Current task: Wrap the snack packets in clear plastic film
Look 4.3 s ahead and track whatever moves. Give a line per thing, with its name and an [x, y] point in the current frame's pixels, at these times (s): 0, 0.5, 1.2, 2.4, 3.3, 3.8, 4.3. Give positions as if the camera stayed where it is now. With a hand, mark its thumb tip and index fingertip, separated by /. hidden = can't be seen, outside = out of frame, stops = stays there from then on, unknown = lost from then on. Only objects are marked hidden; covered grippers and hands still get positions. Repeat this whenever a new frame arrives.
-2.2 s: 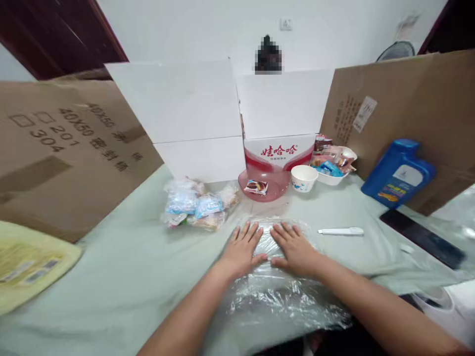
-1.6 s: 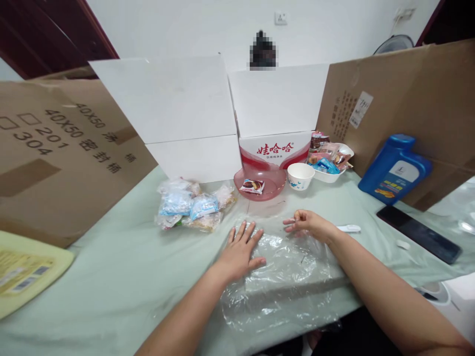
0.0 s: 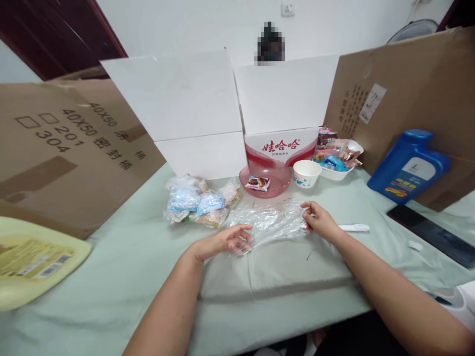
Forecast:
clear plastic film sheet: [271, 225] [273, 235] [273, 226] [284, 229] [276, 231] stops
left hand: [235, 244]/[255, 229] [242, 285]/[254, 255] [241, 222]/[237, 221] [268, 247]/[269, 226] [245, 264]/[245, 258] [235, 229]/[238, 230] [238, 223]/[236, 223]
right hand: [301, 214]/[300, 208] [308, 222]/[301, 216] [308, 215]/[304, 206] [314, 215]/[312, 212] [310, 242]/[307, 240] [308, 220]/[305, 222] [306, 218]/[307, 219]

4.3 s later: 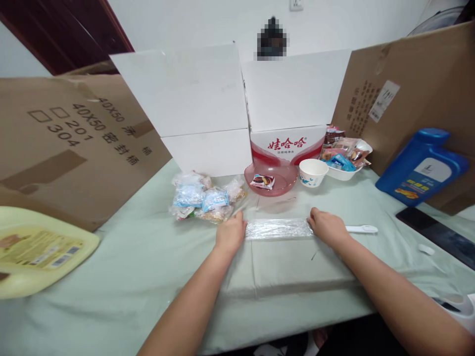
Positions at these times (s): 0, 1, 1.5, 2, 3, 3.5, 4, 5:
clear plastic film sheet: [278, 228] [304, 252] [294, 240] [286, 236] [285, 243] [283, 245] [282, 237] [278, 237]
left hand: [242, 221]/[240, 220] [293, 294]/[311, 271] [297, 297]/[308, 261] [289, 262]/[289, 263] [279, 257]/[280, 259] [272, 248]/[281, 248] [271, 245]/[282, 243] [273, 245]/[273, 247]
right hand: [311, 218]/[312, 218] [327, 245]/[308, 251] [295, 219]/[293, 217] [294, 221]/[292, 215] [291, 222]/[290, 212] [291, 263]/[287, 271] [284, 228]/[283, 229] [285, 241]/[279, 239]

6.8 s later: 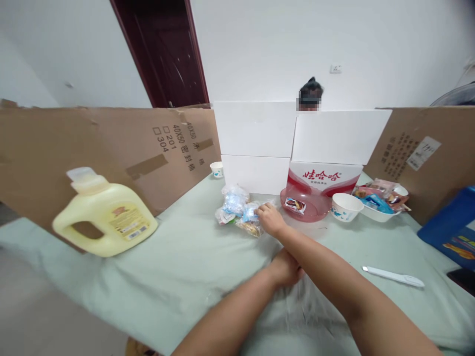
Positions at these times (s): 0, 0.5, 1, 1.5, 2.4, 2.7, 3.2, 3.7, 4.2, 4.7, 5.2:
blue snack packet: [252, 212] [315, 260] [324, 262] [324, 263] [336, 265] [328, 273] [324, 266] [318, 268] [318, 270] [334, 234] [315, 207]
clear plastic film sheet: [252, 210] [316, 257] [324, 260] [325, 260] [341, 262] [328, 271] [338, 272] [326, 262] [324, 272] [314, 258] [328, 262]
white utility knife: [394, 276] [394, 276] [375, 268] [385, 266] [420, 262] stops
left hand: [304, 267]/[312, 252] [306, 264]/[313, 250] [307, 267]/[318, 257] [312, 273]/[316, 257] [316, 271]/[314, 244] [323, 284]/[320, 260] [286, 238]/[285, 234] [296, 257]/[302, 237] [305, 318]/[310, 318] [296, 277]/[297, 284] [295, 261]/[302, 259]
right hand: [260, 216]/[254, 213] [320, 272]/[318, 277] [370, 269]/[363, 262] [340, 269]/[332, 265] [350, 261]/[347, 242] [331, 281]/[325, 262] [366, 248]/[362, 239] [337, 270]/[333, 259] [336, 260]/[329, 257] [351, 235]/[349, 232] [329, 220]/[327, 221]

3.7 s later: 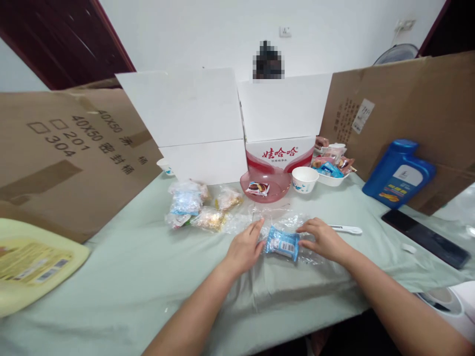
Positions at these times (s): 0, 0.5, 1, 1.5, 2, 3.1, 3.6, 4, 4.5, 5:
blue snack packet: [283, 244] [282, 246] [291, 210] [275, 187] stops
clear plastic film sheet: [288, 237] [286, 247] [278, 236] [289, 237] [289, 253] [281, 258] [267, 253] [266, 252] [271, 253] [276, 252]
left hand: [261, 241]/[265, 220] [266, 299]/[270, 298] [261, 260]/[263, 266] [257, 246]/[263, 243] [254, 263]/[257, 262] [246, 246]/[248, 232] [232, 236]/[232, 227] [241, 278]/[240, 273] [255, 279]/[256, 260] [238, 267]/[243, 270]
right hand: [299, 241]/[295, 232] [295, 234]/[290, 232] [303, 208]/[303, 205] [286, 197]/[285, 198] [320, 264]/[314, 267] [305, 236]/[303, 228] [290, 262]/[282, 239] [291, 261]/[283, 239] [287, 262]/[281, 239] [322, 287]/[306, 263]

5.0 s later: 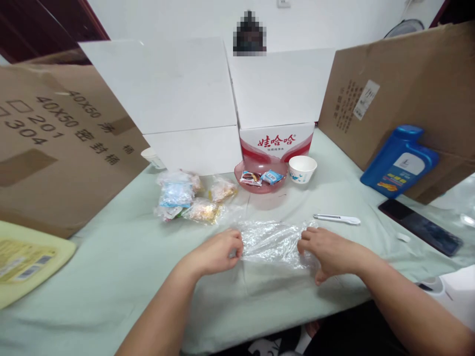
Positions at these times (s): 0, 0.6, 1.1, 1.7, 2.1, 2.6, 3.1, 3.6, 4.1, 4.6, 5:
clear plastic film sheet: [272, 243] [274, 241] [285, 243] [286, 245] [284, 240] [282, 250] [277, 235] [278, 233] [272, 236] stops
yellow snack packet: [202, 211] [202, 211] [202, 211] [202, 211] [202, 211] [202, 211] [202, 211] [202, 211] [202, 211] [197, 211] [212, 211]
left hand: [232, 259]/[238, 262] [238, 238]/[240, 236] [257, 248]/[261, 244] [287, 305]/[301, 270] [286, 309]/[297, 267] [281, 266]/[284, 247] [272, 250]/[276, 251] [271, 250]/[279, 244] [274, 253]/[277, 252] [225, 216]/[228, 216] [203, 212]/[205, 208]
right hand: [317, 277]/[302, 254] [312, 231]/[309, 231] [319, 236]/[308, 235] [293, 211]/[283, 223] [284, 220]/[278, 214] [276, 238]/[269, 231] [288, 257]/[283, 254] [282, 222]/[278, 221] [277, 234]/[271, 231] [275, 236]/[268, 232] [280, 239]/[271, 242]

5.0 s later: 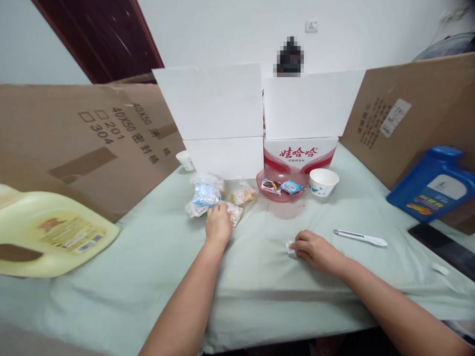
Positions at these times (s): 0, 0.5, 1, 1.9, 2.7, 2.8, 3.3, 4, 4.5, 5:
clear plastic film sheet: [291, 248] [326, 161] hidden hidden hidden hidden hidden hidden hidden hidden
yellow snack packet: [232, 214] [254, 224] [281, 237] [290, 233] [293, 236] [293, 235] [292, 236] [295, 235] [288, 193] [291, 191]
clear plastic film sheet: [234, 214] [256, 224] [281, 237] [301, 233] [288, 224] [289, 226] [288, 230] [290, 248] [297, 243] [287, 246]
white utility knife: [361, 237] [361, 237] [339, 234] hidden [362, 244] stops
left hand: [226, 213]/[227, 209] [244, 221]/[251, 219] [271, 235]/[280, 231] [279, 246]/[285, 227] [265, 233]/[269, 233] [272, 236]/[277, 228] [257, 244]/[262, 243] [276, 270]/[277, 229] [269, 286]/[275, 246] [248, 266]/[251, 265]
right hand: [298, 249]/[289, 251] [329, 169]/[325, 162] [338, 227]/[337, 219] [323, 225]/[321, 218] [335, 216]/[334, 211] [321, 229]/[315, 225] [314, 244]/[310, 247] [304, 243]/[295, 227] [288, 202]/[285, 192] [323, 317]/[306, 286]

